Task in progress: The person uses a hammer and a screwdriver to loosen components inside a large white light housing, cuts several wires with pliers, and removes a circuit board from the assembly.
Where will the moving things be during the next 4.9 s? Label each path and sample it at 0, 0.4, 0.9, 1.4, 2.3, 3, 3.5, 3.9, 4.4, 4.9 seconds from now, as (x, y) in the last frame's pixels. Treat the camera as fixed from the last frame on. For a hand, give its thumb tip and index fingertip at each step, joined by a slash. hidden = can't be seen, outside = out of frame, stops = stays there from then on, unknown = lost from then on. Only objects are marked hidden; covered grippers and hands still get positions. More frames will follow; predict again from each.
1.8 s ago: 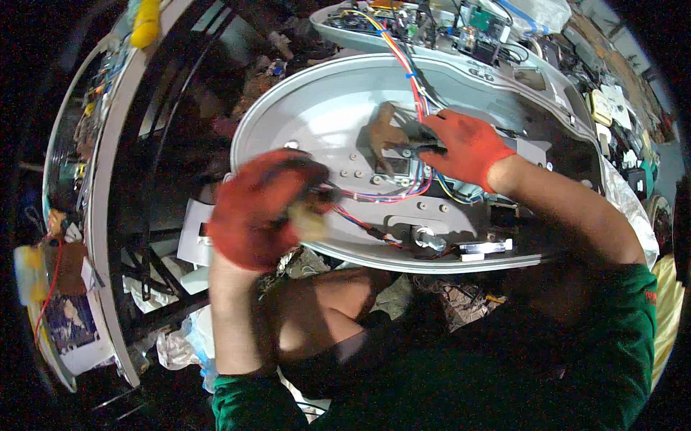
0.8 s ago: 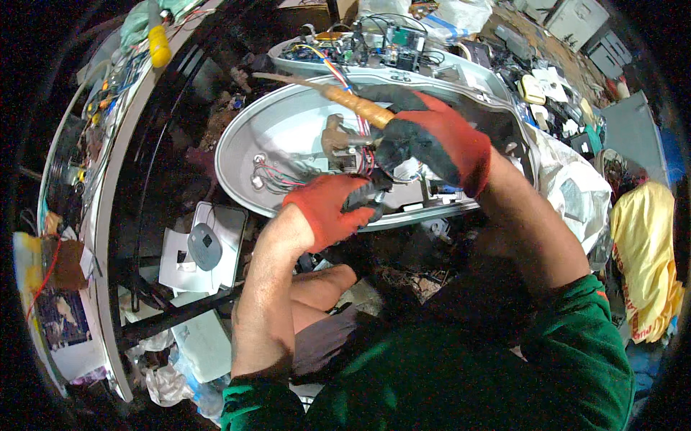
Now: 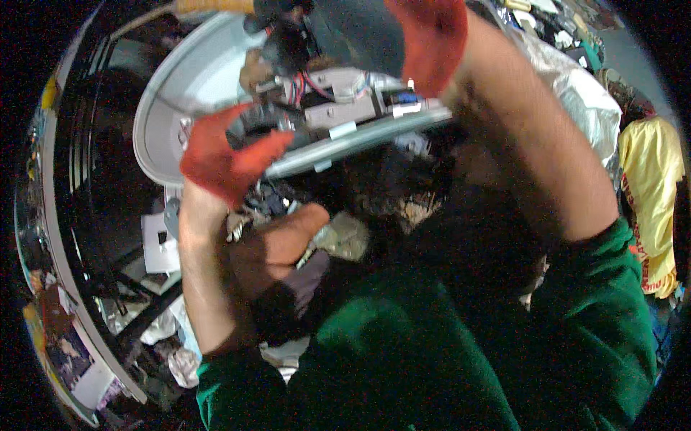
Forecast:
wooden-handled screwdriver: (186, 5) outside (379, 65) (387, 76) stops
large white oval housing: (308, 86) (296, 92) (308, 79) (304, 96) (311, 117) (301, 108) (309, 111) (320, 108) (326, 103) (328, 105)
steel shaft with end plate: (297, 133) (297, 133) (327, 140) (346, 150) (356, 165) (348, 150) (358, 152) (384, 158) (356, 159) (342, 165)
left hand: (271, 138)/(256, 114) (242, 185)/(237, 177) (318, 166)/(319, 154) (328, 180)/(338, 166) (320, 176)/(339, 159) (310, 149)/(335, 131) (321, 156)/(346, 141) (325, 163)/(351, 150) (311, 164)/(343, 148) (314, 168)/(339, 153)
right hand: (283, 3)/(268, 14) (346, 58)/(330, 33) (432, 77)/(429, 61) (333, 148)/(290, 117) (378, 157)/(338, 137) (365, 154)/(325, 133) (373, 158)/(336, 139) (387, 106)/(343, 84) (433, 124)/(409, 102) (423, 109)/(396, 78)

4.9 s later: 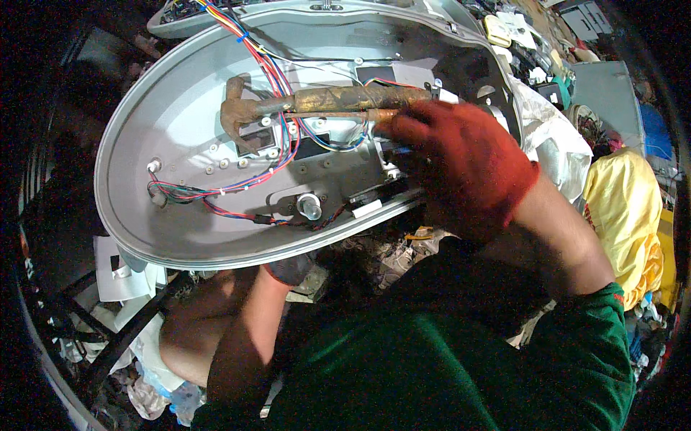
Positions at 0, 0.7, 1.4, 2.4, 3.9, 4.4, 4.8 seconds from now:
rusty claw hammer: (308, 101) (308, 101) (308, 101) (308, 101) (308, 90) (589, 120) hidden
wooden-handled screwdriver: (369, 114) (368, 99) (404, 163) (412, 193) (392, 186) (399, 178) (394, 169)
large white oval housing: (297, 138) (298, 126) (288, 128) (328, 124) (310, 117) (304, 106) (300, 112)
left hand: (278, 208)/(306, 192) (280, 201)/(323, 193) (298, 201)/(306, 196) (238, 207)/(255, 161) (384, 209)/(392, 164) (387, 203)/(384, 163) (388, 191)/(387, 146)
right hand: (414, 165)/(391, 129) (385, 126)/(378, 96) (462, 190)/(435, 148) (468, 215)/(451, 181) (337, 95)/(305, 69) (526, 146)/(497, 62) (573, 227)/(552, 179)

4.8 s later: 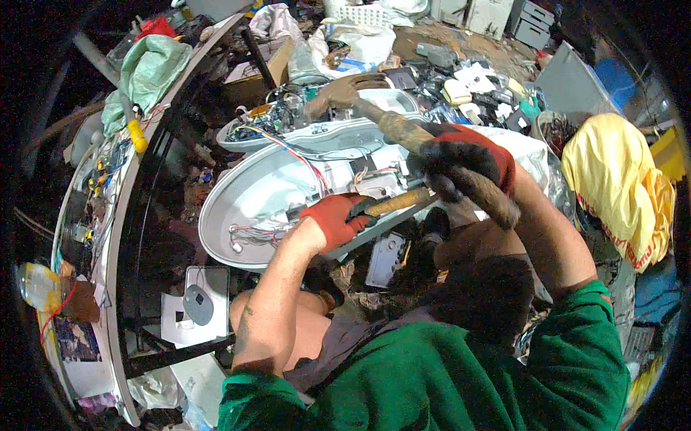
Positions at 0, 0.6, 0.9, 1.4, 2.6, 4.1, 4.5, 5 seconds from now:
rusty claw hammer: (404, 131) (518, 221) (468, 230) (433, 173) (411, 164) stops
wooden-handled screwdriver: (369, 211) (367, 211) (355, 213) (246, 167) (232, 179) (232, 180) (235, 176) (239, 174)
left hand: (366, 222)/(364, 201) (362, 224)/(361, 205) (351, 221)/(348, 204) (250, 166)/(256, 160) (249, 176)/(239, 165) (249, 176)/(245, 169) (250, 180)/(231, 173) (255, 171)/(241, 165)
right hand: (433, 179)/(416, 167) (497, 255)/(512, 219) (459, 264)/(478, 225) (461, 198)/(442, 162) (332, 226)/(322, 229) (317, 230)/(306, 233) (317, 235)/(313, 231) (321, 236)/(307, 236)

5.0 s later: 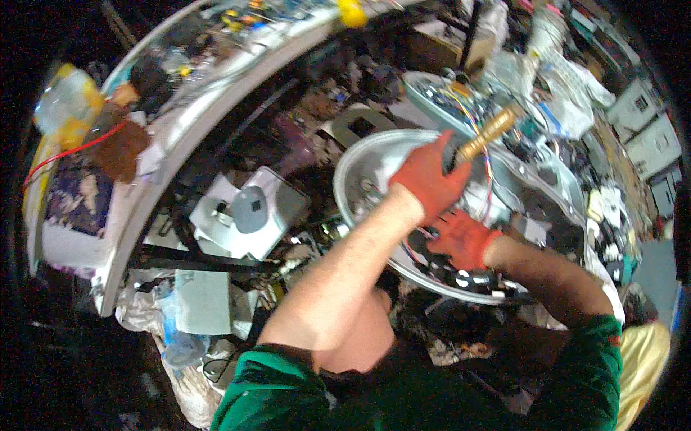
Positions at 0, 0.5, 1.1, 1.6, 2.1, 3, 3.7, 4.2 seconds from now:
wooden-handled screwdriver: (460, 157) (424, 126) (497, 188) (554, 275) (543, 280) stops
steel shaft with end plate: (475, 283) (475, 283) (475, 283) (475, 283) (449, 274) (464, 294) (446, 281) (430, 310)
left hand: (468, 164)/(448, 139) (425, 137)/(406, 122) (488, 218)/(496, 181) (417, 331)/(413, 297) (431, 281)/(436, 273) (423, 295)/(422, 285) (423, 314)/(417, 289) (401, 323)/(408, 305)
right hand: (446, 257)/(434, 246) (336, 54)/(339, 38) (518, 215)/(505, 161) (554, 304)/(564, 264) (492, 297)/(490, 262) (480, 307)/(483, 296) (508, 286)/(506, 265) (463, 293)/(464, 272)

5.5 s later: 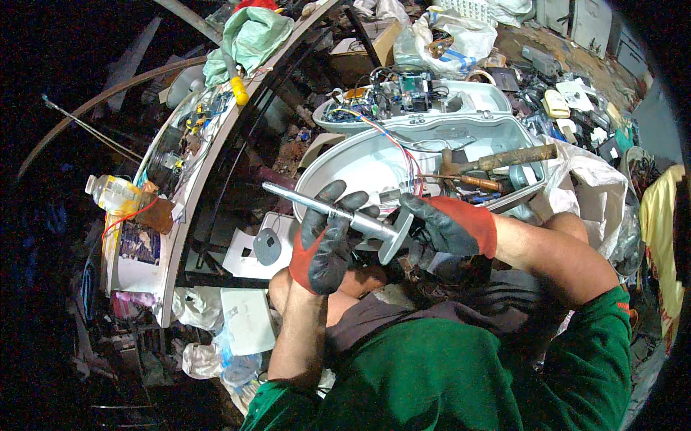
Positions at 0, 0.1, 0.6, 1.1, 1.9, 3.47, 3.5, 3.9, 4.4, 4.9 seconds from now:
steel shaft with end plate: (345, 215) (346, 210) (340, 211) (338, 212) (341, 199) (314, 208) (314, 208) (326, 203) (380, 237) (388, 240)
left hand: (340, 219)/(340, 186) (341, 212)/(338, 183) (334, 220)/(340, 186) (322, 214)/(338, 196) (321, 204)/(337, 183) (296, 202)/(310, 180) (297, 202)/(310, 180) (308, 199)/(321, 185) (371, 229)/(392, 223) (382, 239)/(404, 233)
right hand: (411, 208)/(396, 232) (405, 209)/(391, 237) (416, 266)/(393, 254) (399, 244)/(382, 241) (386, 251)/(396, 200) (394, 193)/(378, 192) (395, 196)/(378, 193) (399, 181)/(385, 178) (409, 165)/(391, 162) (419, 167)/(399, 159)

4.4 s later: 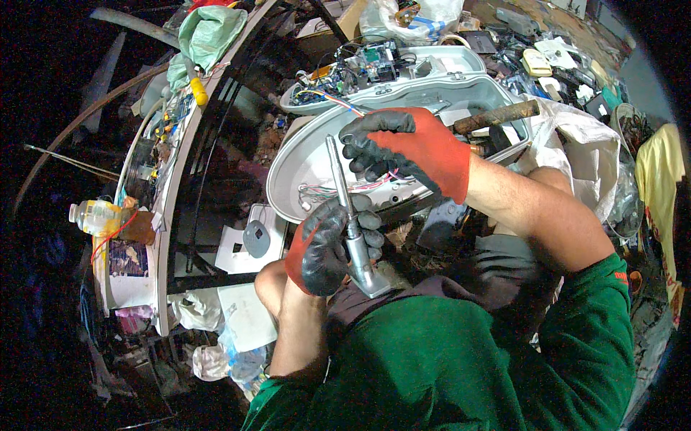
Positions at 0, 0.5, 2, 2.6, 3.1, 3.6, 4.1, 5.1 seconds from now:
steel shaft with end plate: (350, 218) (358, 220) (355, 217) (279, 182) (283, 179) (280, 187) (287, 181) (293, 191)
left hand: (335, 211)/(360, 202) (346, 220)/(373, 211) (334, 208)/(339, 195) (266, 182)/(272, 160) (244, 188)/(256, 148) (193, 179)/(215, 144) (208, 180)/(223, 151) (283, 201)/(309, 172)
right hand: (366, 137)/(348, 137) (374, 138)/(353, 133) (373, 174)/(337, 144) (364, 241)/(331, 162) (349, 218)/(323, 173) (354, 226)/(333, 179) (355, 213)/(345, 160) (350, 236)/(341, 179)

